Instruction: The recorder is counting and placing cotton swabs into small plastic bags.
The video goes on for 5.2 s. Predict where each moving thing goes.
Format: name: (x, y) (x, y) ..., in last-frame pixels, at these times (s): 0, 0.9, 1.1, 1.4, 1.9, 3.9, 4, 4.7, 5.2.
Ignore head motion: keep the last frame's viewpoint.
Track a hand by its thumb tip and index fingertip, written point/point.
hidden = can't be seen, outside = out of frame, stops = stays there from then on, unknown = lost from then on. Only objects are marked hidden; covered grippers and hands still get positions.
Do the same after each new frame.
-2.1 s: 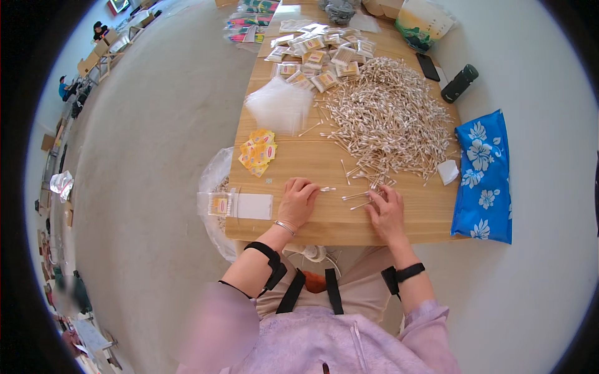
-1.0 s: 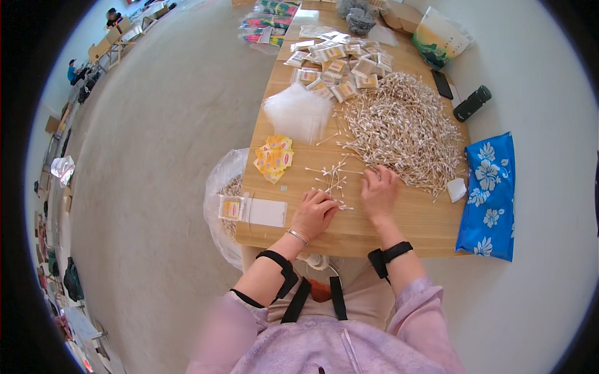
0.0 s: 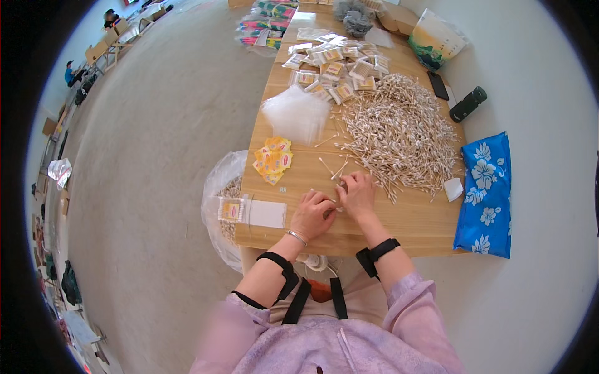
bunch of cotton swabs: (334, 209) (334, 206) (337, 206) (336, 203) (335, 205) (336, 202) (336, 202) (318, 205) (320, 212)
left hand: (332, 212)/(333, 207) (320, 193)/(321, 186) (324, 202)/(324, 193) (329, 207)/(329, 193) (330, 210)/(331, 203) (329, 208)/(332, 195) (329, 207)/(332, 195) (300, 187)/(301, 173) (303, 187)/(305, 176)
right hand: (338, 188)/(345, 182) (370, 198)/(367, 191) (375, 195)/(375, 191) (371, 188)/(372, 185) (339, 182)/(338, 179) (354, 214)/(355, 206) (357, 214)/(358, 206) (314, 217)/(326, 188) (312, 234)/(328, 200)

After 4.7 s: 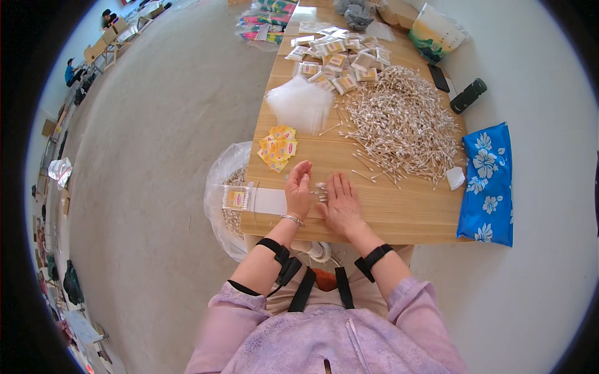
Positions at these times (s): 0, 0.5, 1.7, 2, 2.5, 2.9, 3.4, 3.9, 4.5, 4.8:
bunch of cotton swabs: (324, 193) (325, 199) (331, 198) (331, 199) (342, 199) (326, 199) (328, 200) (331, 199) (331, 202) (327, 203)
left hand: (306, 174)/(307, 161) (309, 174)/(311, 163) (310, 194)/(311, 189) (302, 186)/(302, 185) (332, 195)/(334, 182) (307, 183)/(309, 171) (307, 183)/(311, 173) (307, 180)/(311, 170) (313, 186)/(317, 175) (302, 183)/(310, 174)
right hand: (320, 205)/(331, 176) (318, 221)/(333, 187) (331, 209)/(344, 182) (326, 214)/(343, 184) (352, 194)/(366, 174) (324, 211)/(337, 182) (322, 216)/(335, 186) (339, 196)/(348, 177) (349, 189)/(346, 177) (335, 199)/(346, 178)

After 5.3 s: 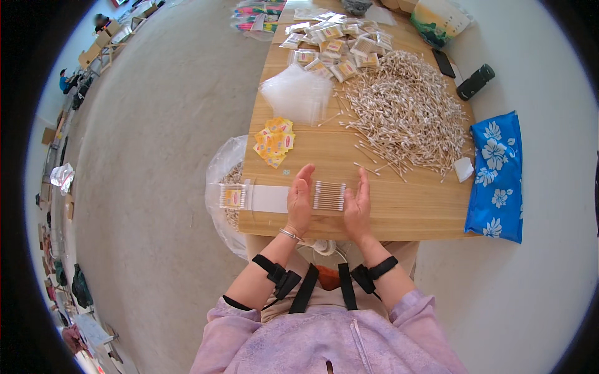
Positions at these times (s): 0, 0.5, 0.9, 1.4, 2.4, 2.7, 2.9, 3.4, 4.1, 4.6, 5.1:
left hand: (301, 178)/(310, 165) (303, 179)/(313, 167) (304, 180)/(311, 167) (300, 178)/(311, 167) (323, 222)/(322, 200) (328, 233)/(324, 206) (328, 232)/(324, 205) (330, 232)/(323, 202) (331, 225)/(323, 196) (333, 222)/(323, 195) (328, 216)/(322, 188)
right hand: (340, 194)/(355, 170) (329, 205)/(338, 180) (329, 196)/(336, 176) (319, 207)/(331, 181) (317, 222)/(338, 182) unknown

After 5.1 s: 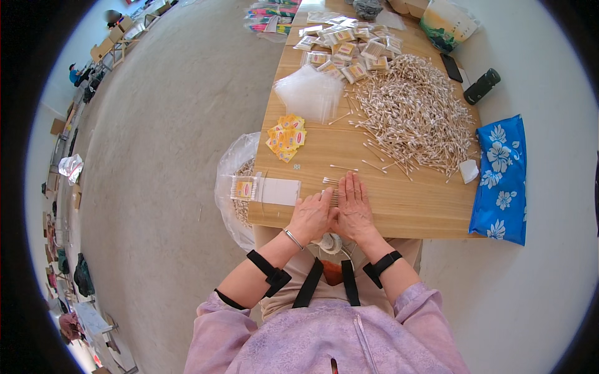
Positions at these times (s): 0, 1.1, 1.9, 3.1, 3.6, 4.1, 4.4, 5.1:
bunch of cotton swabs: (334, 191) (329, 195) (277, 193) hidden (261, 190) (251, 190) (249, 188) hidden
left hand: (335, 212)/(330, 185) (324, 188)/(319, 169) (264, 176)/(271, 166) (247, 178)/(254, 171) (240, 176)/(250, 169) (225, 176)/(248, 167) (227, 175)/(249, 166) (237, 173)/(231, 164)

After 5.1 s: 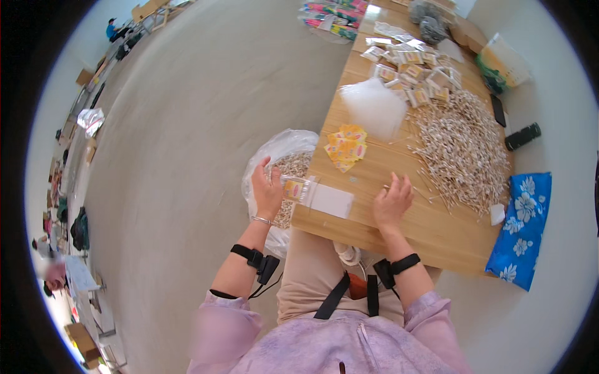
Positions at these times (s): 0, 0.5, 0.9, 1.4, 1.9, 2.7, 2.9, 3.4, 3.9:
bunch of cotton swabs: hidden (420, 191) (386, 189) (383, 191) (395, 202) (385, 200) (388, 202) stops
left hand: (284, 171)/(278, 159) (379, 209)/(381, 205) (382, 211)/(382, 209) (384, 211)/(383, 210) (383, 205)/(386, 195) (376, 201)/(376, 179) (373, 200)/(374, 178) (386, 206)/(385, 187) (374, 199)/(378, 181)
right hand: (387, 190)/(393, 176) (429, 197)/(433, 193) (399, 198)/(402, 191) (402, 192)/(405, 185) (402, 208)/(404, 202) (393, 189)/(393, 188) (403, 185)/(402, 182) (405, 190)/(405, 187) (410, 203)/(414, 191)

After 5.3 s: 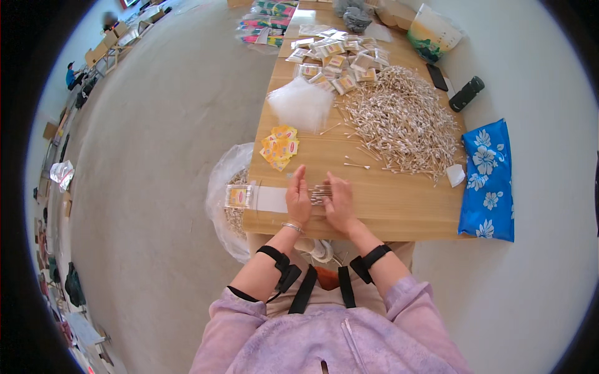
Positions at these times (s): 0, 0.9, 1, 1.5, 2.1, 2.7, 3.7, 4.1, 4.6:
left hand: (301, 178)/(301, 165) (327, 202)/(327, 181) (324, 198)/(322, 178) (303, 181)/(304, 168) (302, 187)/(304, 175) (292, 179)/(300, 168) (298, 180)/(306, 170) unknown
right hand: (325, 198)/(330, 175) (351, 168)/(353, 165) (344, 169)/(346, 167) (340, 186)/(338, 184) (337, 188)/(337, 173) (316, 214)/(329, 180) (334, 185)/(337, 169) (325, 199)/(345, 176) (306, 223)/(326, 186)

